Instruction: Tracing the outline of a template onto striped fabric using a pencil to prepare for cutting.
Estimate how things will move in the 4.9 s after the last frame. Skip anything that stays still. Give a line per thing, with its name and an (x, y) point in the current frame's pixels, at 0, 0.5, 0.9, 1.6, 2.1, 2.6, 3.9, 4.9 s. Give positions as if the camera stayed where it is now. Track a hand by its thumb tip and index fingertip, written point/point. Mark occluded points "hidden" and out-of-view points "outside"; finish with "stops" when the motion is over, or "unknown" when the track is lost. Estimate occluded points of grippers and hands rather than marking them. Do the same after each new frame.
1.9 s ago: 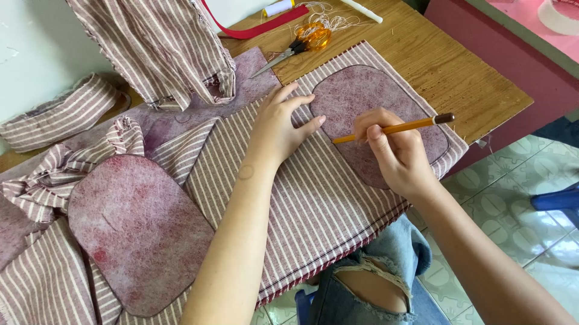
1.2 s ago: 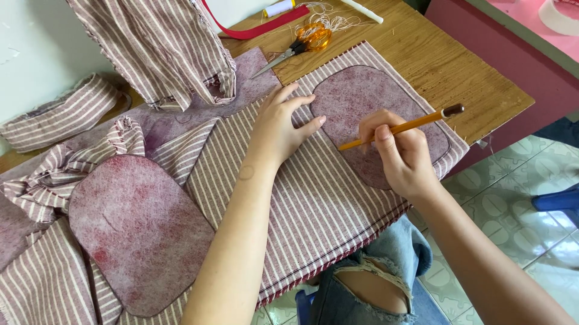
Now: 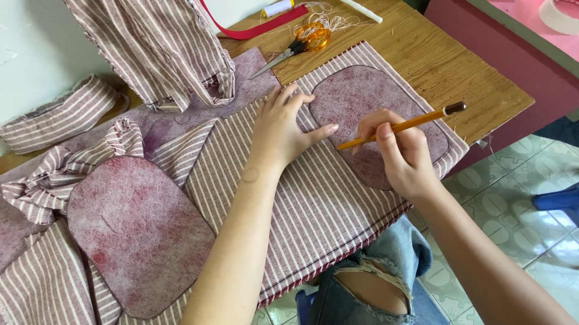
yellow pencil with dark end: (402, 126) (397, 130) (401, 128) (406, 128) (409, 128) (410, 127) (414, 126) (438, 114)
left hand: (339, 130)/(313, 100) (338, 129)/(314, 99) (338, 128)/(314, 100) (334, 128)/(319, 94) (334, 134)/(337, 129) (349, 147)/(342, 126) (360, 161)/(342, 126) (358, 160)/(352, 128)
right hand: (383, 125)/(361, 141) (376, 128)/(358, 141) (381, 127)/(362, 142) (388, 125)/(365, 144) (393, 125)/(369, 146) (399, 122)/(374, 146) (404, 120)/(379, 149) (449, 99)/(408, 129)

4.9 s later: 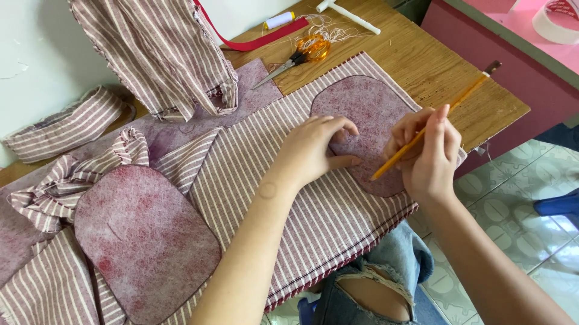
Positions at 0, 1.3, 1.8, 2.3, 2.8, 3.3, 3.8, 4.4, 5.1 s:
yellow pencil with dark end: (436, 122) (411, 136) (410, 136) (409, 136) (409, 135) (408, 135) (421, 128) stops
left hand: (359, 167)/(353, 135) (363, 174)/(360, 146) (366, 178)/(360, 148) (369, 180)/(362, 145) (367, 180)/(363, 146) (368, 180)/(362, 144) (370, 182)/(361, 145) (371, 183)/(361, 143) (368, 174)/(360, 140)
right hand: (446, 107)/(408, 136) (398, 133)/(378, 156) (397, 132)/(378, 159) (398, 132)/(380, 162) (399, 133)/(381, 162) (404, 133)/(385, 162) (421, 123)/(391, 153) (400, 131)/(386, 157) (369, 135)/(381, 145)

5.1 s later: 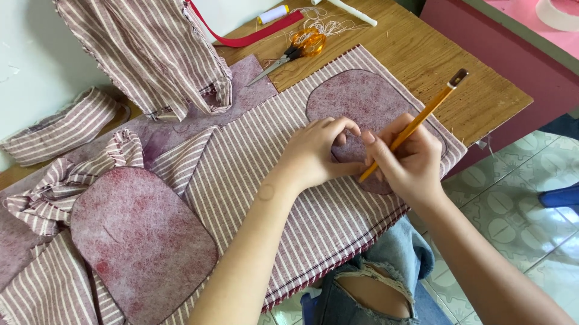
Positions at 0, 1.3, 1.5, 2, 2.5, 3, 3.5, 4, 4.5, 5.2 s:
yellow pencil with dark end: (413, 126) (407, 133) (404, 134) (406, 134) (405, 134) (403, 133) (409, 128) (406, 131) stops
right hand: (364, 132)/(377, 142) (362, 138)/(366, 151) (363, 138)/(366, 153) (362, 139)/(365, 153) (364, 139)/(365, 153) (363, 140)/(367, 154) (375, 132)/(373, 150) (367, 135)/(367, 154) stops

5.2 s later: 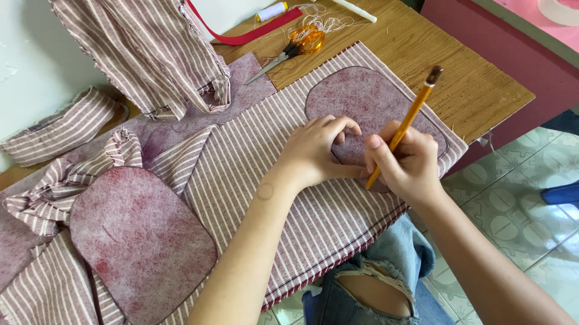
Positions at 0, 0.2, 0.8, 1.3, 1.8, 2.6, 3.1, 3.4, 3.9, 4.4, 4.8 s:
yellow pencil with dark end: (404, 128) (422, 113) (420, 112) (418, 119) (415, 121) (414, 121) stops
right hand: (363, 133)/(366, 154) (402, 108)/(389, 140) (408, 105)/(389, 145) (376, 131)/(384, 147) (373, 135)/(379, 154) (373, 137)/(380, 156) (374, 137)/(380, 156) (374, 142)/(378, 155) (377, 140)/(385, 158) (374, 142)/(378, 155) (375, 139)/(378, 157)

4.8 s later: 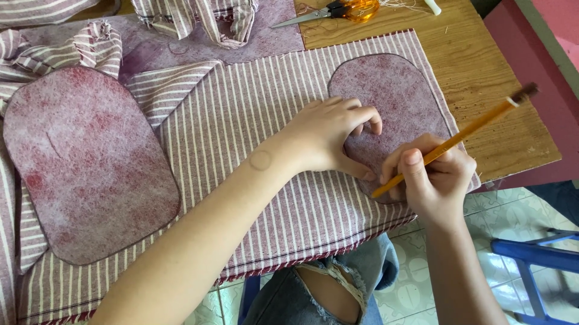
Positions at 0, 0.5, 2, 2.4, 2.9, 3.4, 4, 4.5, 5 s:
yellow pencil with dark end: (453, 142) (497, 143) (549, 91) (549, 90) (549, 91) (575, 100) (462, 156) (472, 164) (467, 168)
left hand: (369, 183)/(375, 137) (372, 181)/(377, 113) (369, 186)/(374, 141) (369, 185)/(372, 141) (368, 184)/(372, 140) (368, 184)/(372, 140) (369, 186)/(372, 138) (372, 187)/(372, 139) (374, 186)/(371, 133)
right hand: (407, 147)/(396, 168) (561, 120)/(512, 130) (534, 67)/(498, 78) (535, 65)/(498, 77) (534, 66)/(497, 78) outside/(538, 71) (433, 141)/(384, 173) (379, 153)/(384, 179) (377, 155)/(382, 186)

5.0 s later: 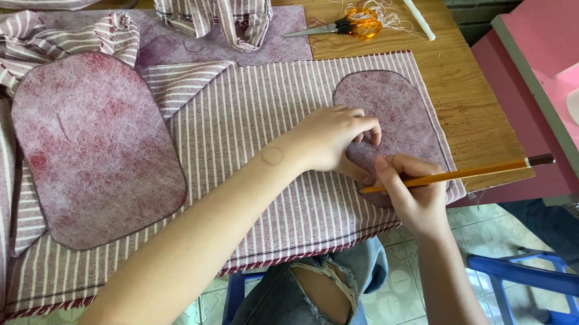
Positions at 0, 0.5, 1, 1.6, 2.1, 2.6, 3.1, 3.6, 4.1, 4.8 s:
yellow pencil with dark end: (457, 175) (458, 173) (459, 169) (459, 168) (459, 169) (459, 166) (460, 162) (466, 170) stops
left hand: (371, 189)/(370, 140) (371, 190)/(371, 138) (369, 190)/(369, 139) (372, 192)/(371, 142) (370, 191)/(370, 143) (369, 189)/(371, 145) (367, 190)/(368, 146) (375, 181)/(368, 141) (374, 176)/(368, 139) (373, 176)/(369, 138)
right hand: (376, 160)/(379, 189) (378, 161)/(382, 192) (379, 163)/(383, 193) (380, 163)/(385, 195) (379, 164)/(383, 194) (382, 166)/(389, 196) (387, 165)/(394, 196) (404, 153)/(384, 186) (426, 152)/(386, 186) (429, 153)/(386, 187)

